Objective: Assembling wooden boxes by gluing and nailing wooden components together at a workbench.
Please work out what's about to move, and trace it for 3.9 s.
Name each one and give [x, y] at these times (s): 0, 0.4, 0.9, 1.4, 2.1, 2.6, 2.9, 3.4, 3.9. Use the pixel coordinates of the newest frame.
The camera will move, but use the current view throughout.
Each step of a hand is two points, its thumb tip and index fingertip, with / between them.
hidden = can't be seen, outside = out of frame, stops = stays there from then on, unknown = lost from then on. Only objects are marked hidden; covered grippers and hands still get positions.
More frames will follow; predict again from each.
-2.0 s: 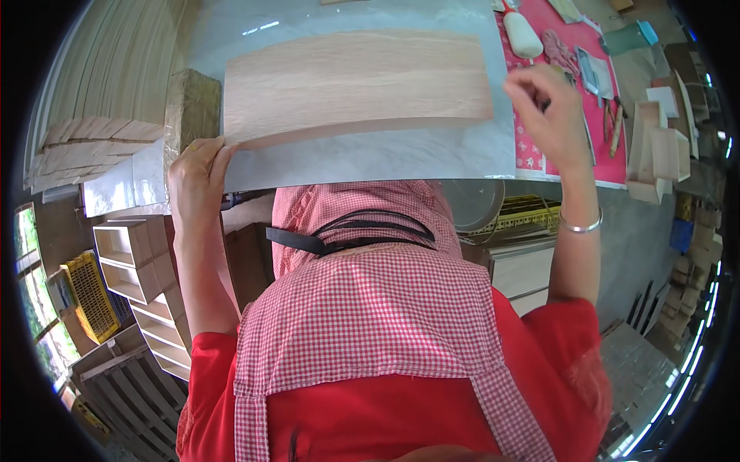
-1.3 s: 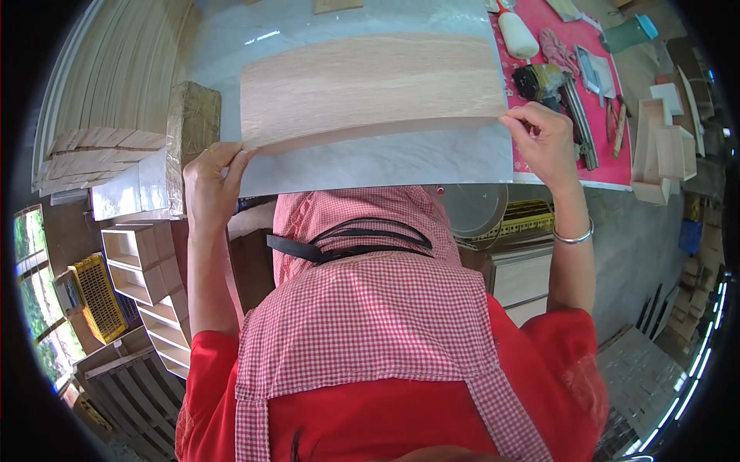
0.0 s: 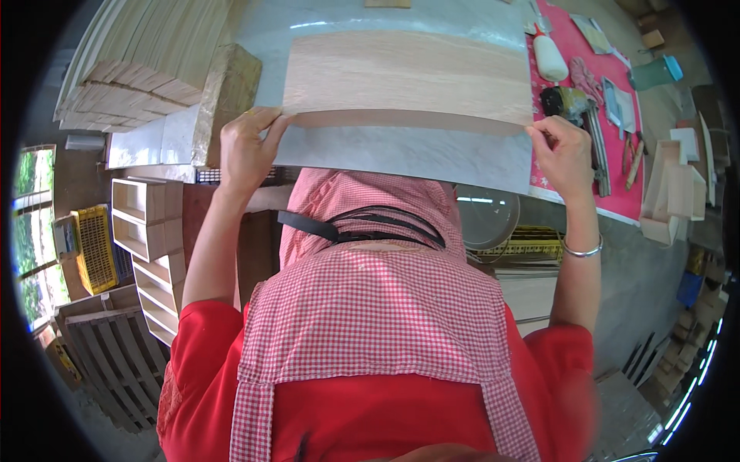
long light wooden box with flat panel: [409, 76] [418, 74] [408, 65] [401, 61] [397, 59] [412, 78] [384, 82] [402, 82] [366, 76]
yellow and black pneumatic nail gun: [569, 103] [569, 103] [576, 101] [528, 122] [512, 106] [390, 123] [358, 120] [345, 115] [183, 173]
left hand: [289, 119]/[282, 113] [388, 105]/[368, 50] [489, 120]/[488, 67] [490, 120]/[488, 64] [490, 112]/[483, 48] [344, 114]/[334, 60] [356, 119]/[344, 54] [351, 116]/[337, 61] [339, 121]/[329, 69]
right hand: [530, 129]/[537, 131] [568, 151]/[591, 135] [578, 139]/[593, 126] [583, 172]/[593, 175] [579, 166]/[592, 172] [549, 159]/[564, 145] [535, 155]/[551, 146] [531, 152]/[551, 150] [432, 147]/[459, 129]

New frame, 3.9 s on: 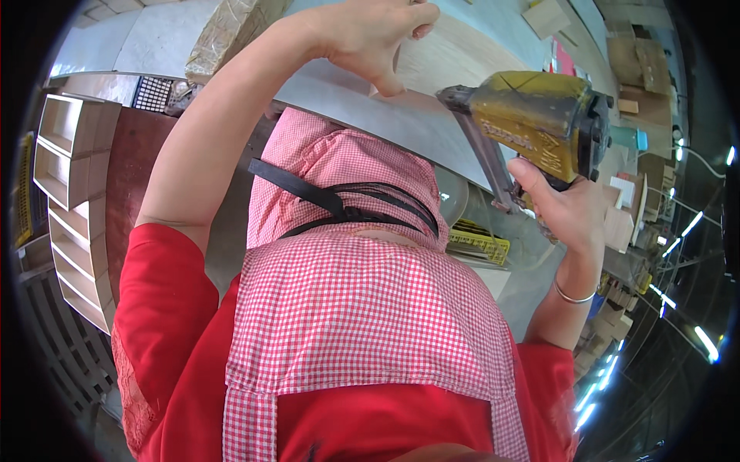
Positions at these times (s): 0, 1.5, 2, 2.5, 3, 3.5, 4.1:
long light wooden box with flat panel: [465, 60] [440, 40] [431, 75] [439, 83] [440, 88] [442, 90] [464, 85]
yellow and black pneumatic nail gun: [532, 121] [580, 179] [556, 202] [558, 196] [570, 180] [571, 174] [589, 180]
left hand: [400, 83]/[423, 29] [422, 141]/[430, 105] outside outside outside outside [380, 34]/[348, 9]
right hand: [514, 158]/[524, 148] [551, 193]/[561, 182] [526, 226]/[537, 200] [523, 217]/[531, 199] [550, 205]/[555, 189] [552, 200]/[555, 192] [565, 192]/[568, 193]

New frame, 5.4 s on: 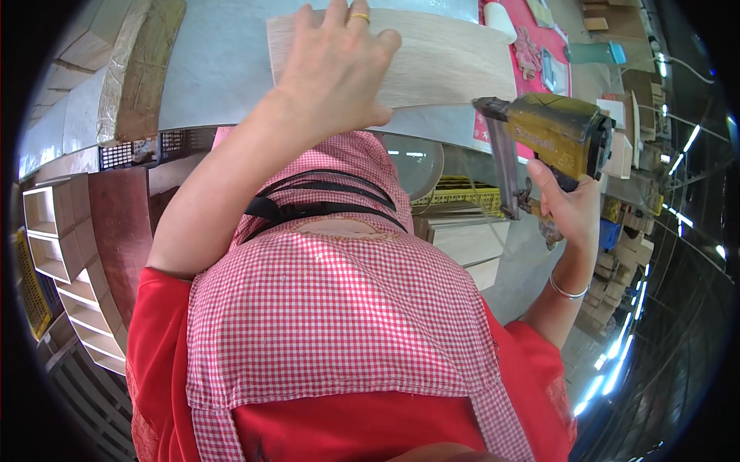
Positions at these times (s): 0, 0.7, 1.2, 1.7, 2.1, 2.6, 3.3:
long light wooden box with flat panel: [405, 58] [409, 58] [379, 59] [379, 48] [379, 47] [344, 31] [343, 26]
yellow and black pneumatic nail gun: [553, 133] [540, 134] [520, 129] [461, 125] [469, 141] [440, 49] [454, 35]
left hand: [370, 95]/[382, 35] [391, 109]/[386, 39] [305, 133]/[285, 20] [316, 116]/[308, 23] [320, 116]/[304, 21] [327, 129]/[278, 18] [325, 129]/[281, 18]
right hand: [529, 163]/[539, 148] [507, 168]/[513, 165] [487, 173]/[497, 154] [427, 189]/[439, 155] [430, 196]/[442, 163] [409, 117]/[434, 89] [430, 106]/[445, 81]

